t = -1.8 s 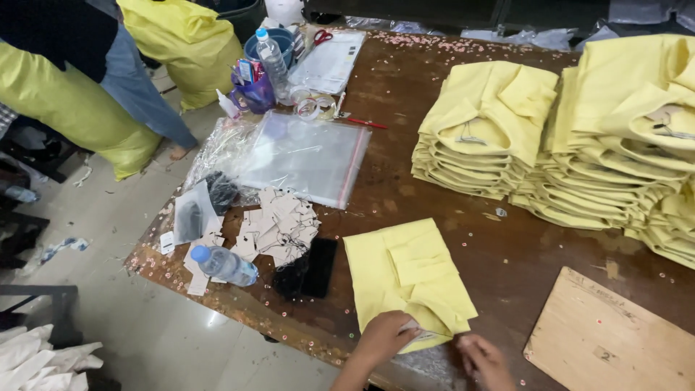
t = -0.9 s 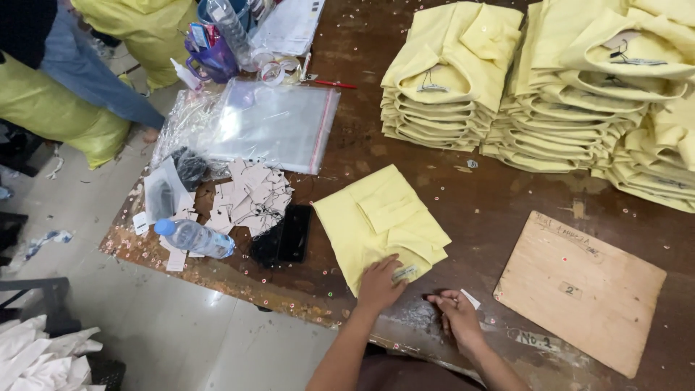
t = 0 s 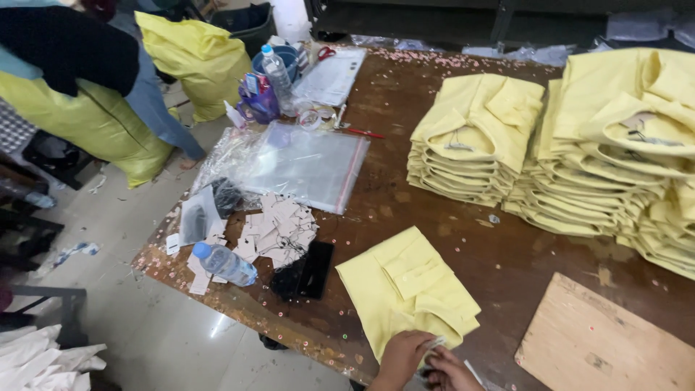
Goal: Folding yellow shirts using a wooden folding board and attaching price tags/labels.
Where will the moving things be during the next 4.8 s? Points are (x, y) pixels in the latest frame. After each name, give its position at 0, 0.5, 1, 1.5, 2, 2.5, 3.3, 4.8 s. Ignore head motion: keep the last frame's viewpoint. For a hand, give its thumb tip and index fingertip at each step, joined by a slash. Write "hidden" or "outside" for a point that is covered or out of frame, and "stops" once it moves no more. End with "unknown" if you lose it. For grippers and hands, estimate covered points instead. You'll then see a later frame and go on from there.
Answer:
yellow collared shirt: (406, 293) (408, 295) (409, 294) (408, 292) (408, 295) (407, 294) (407, 294) (456, 325)
pale pink price tag: (474, 373) (469, 360) (447, 377) (440, 372) (440, 374) (440, 373) (444, 375) (456, 351)
left hand: (429, 345)/(437, 339) (413, 317)/(417, 321) (430, 337)/(427, 346) (436, 347)/(433, 352) (438, 345)/(435, 352) (439, 339)/(436, 349) (438, 336)/(434, 338) (432, 358)/(407, 330)
right hand: (432, 359)/(431, 347) (443, 378)/(437, 373) (449, 361)/(450, 359) (442, 348)/(441, 346) (446, 345)/(446, 342) (442, 344)/(443, 342) (444, 361)/(456, 358) (501, 351)/(502, 348)

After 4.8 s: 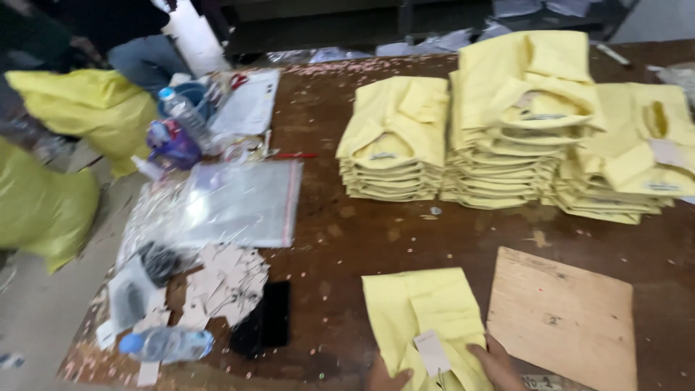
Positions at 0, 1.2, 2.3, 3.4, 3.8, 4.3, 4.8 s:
yellow collared shirt: (426, 326) (525, 70) stops
pale pink price tag: (431, 352) hidden (535, 54) stops
left hand: (409, 370)/(380, 347) (486, 85)/(470, 76) (466, 376)/(471, 369) outside outside unknown
right hand: (469, 343)/(470, 338) (586, 60)/(594, 51) (489, 390)/(484, 371) outside outside outside outside

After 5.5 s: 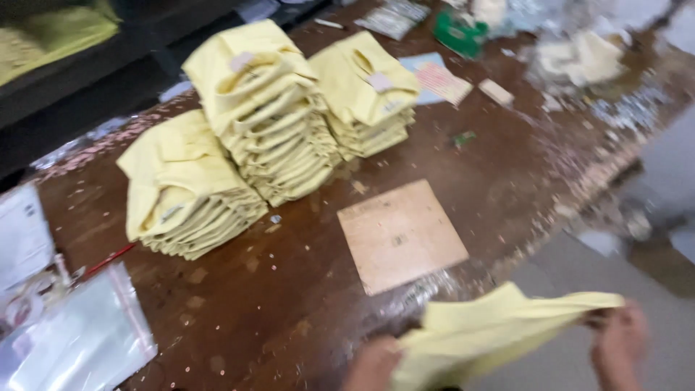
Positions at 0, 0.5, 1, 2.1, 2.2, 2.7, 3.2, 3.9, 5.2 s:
yellow collared shirt: (494, 331) (433, 236) (373, 269) (361, 274) (363, 281) (363, 281) (363, 281) (363, 281) (371, 300)
wooden folding board: (402, 236) (402, 236) (402, 236) (402, 236) (402, 236) (435, 189) (374, 257) (280, 361) (262, 349)
right hand: (615, 302)/(606, 304) (335, 200)/(320, 195) (329, 309)/(320, 293) (425, 224)/(426, 211) (452, 211)/(455, 214) (452, 205)/(461, 199) unknown

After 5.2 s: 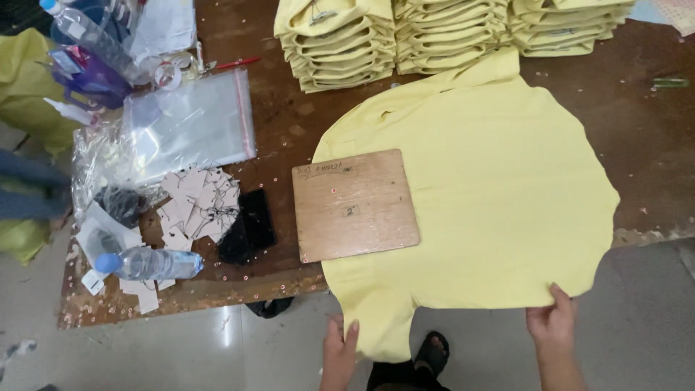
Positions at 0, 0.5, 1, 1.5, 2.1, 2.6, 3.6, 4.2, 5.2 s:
yellow collared shirt: (467, 195) (464, 170) (461, 161) (470, 153) (481, 146) (467, 154) (459, 139) (464, 180) (464, 171)
left hand: (355, 321)/(344, 332) (323, 222)/(309, 217) (342, 277)/(329, 285) (371, 209)/(371, 211) (426, 165)/(425, 165) (366, 211)/(361, 200) (350, 137)/(349, 140) (350, 189)/(351, 185) (343, 187)/(354, 188)
right hand: (551, 284)/(561, 272) (475, 242)/(488, 219) (480, 252)/(493, 237) (628, 233)/(628, 240) (450, 191)/(438, 171) (547, 156)/(516, 146) (513, 91)/(513, 88) (534, 160)/(531, 153) (452, 239)/(439, 239)

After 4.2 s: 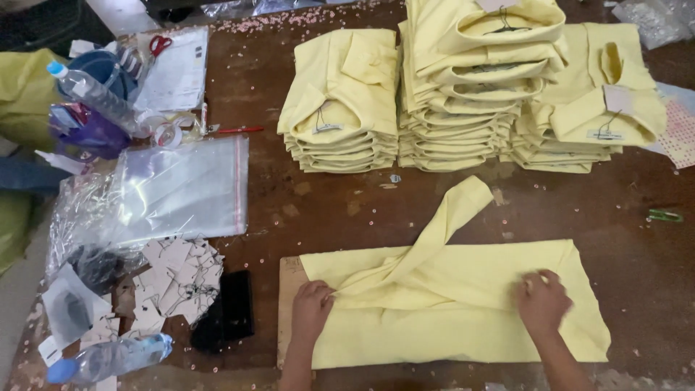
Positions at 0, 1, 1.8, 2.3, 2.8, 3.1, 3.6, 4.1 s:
yellow collared shirt: (451, 302) (451, 310) (437, 310) (440, 307) (435, 300) (451, 300) (450, 303) (441, 308)
left hand: (331, 298)/(334, 293) (325, 294)/(336, 298) (342, 320)/(339, 314) (334, 341)/(331, 343) (404, 321)/(396, 293) (409, 313)/(400, 288) (607, 371)/(585, 325) (597, 361)/(585, 321)
right hand: (524, 289)/(522, 279) outside (380, 297)/(385, 274) (402, 315)/(400, 308) (348, 260)/(350, 239) (479, 266)/(482, 243) (559, 269)/(567, 246) (553, 266)/(556, 267)

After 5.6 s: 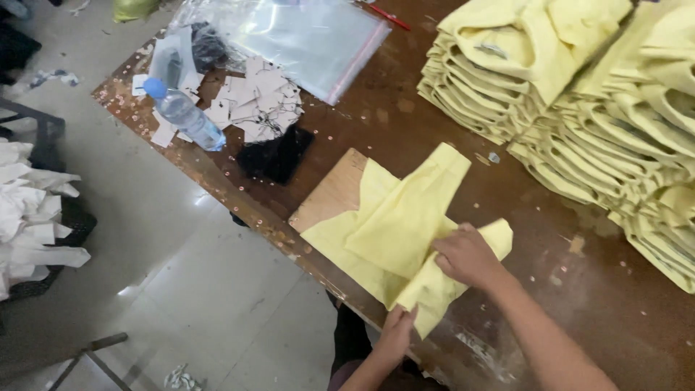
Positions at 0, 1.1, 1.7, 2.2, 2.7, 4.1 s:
yellow collared shirt: (402, 234) (368, 169) (399, 236) (413, 224) (407, 217) (397, 237)
wooden folding board: (330, 193) hidden (410, 306) (435, 288) (500, 336) (584, 316)
left hand: (416, 304)/(417, 309) (301, 228)/(297, 222) (356, 289)/(356, 281) (376, 270)/(374, 263) (369, 255)/(376, 267) (433, 278)/(449, 263)
right hand: (442, 252)/(449, 261) (414, 178)/(411, 165) (413, 251)/(405, 227) (433, 296)/(430, 292) outside/(556, 390) (455, 236)/(452, 235)

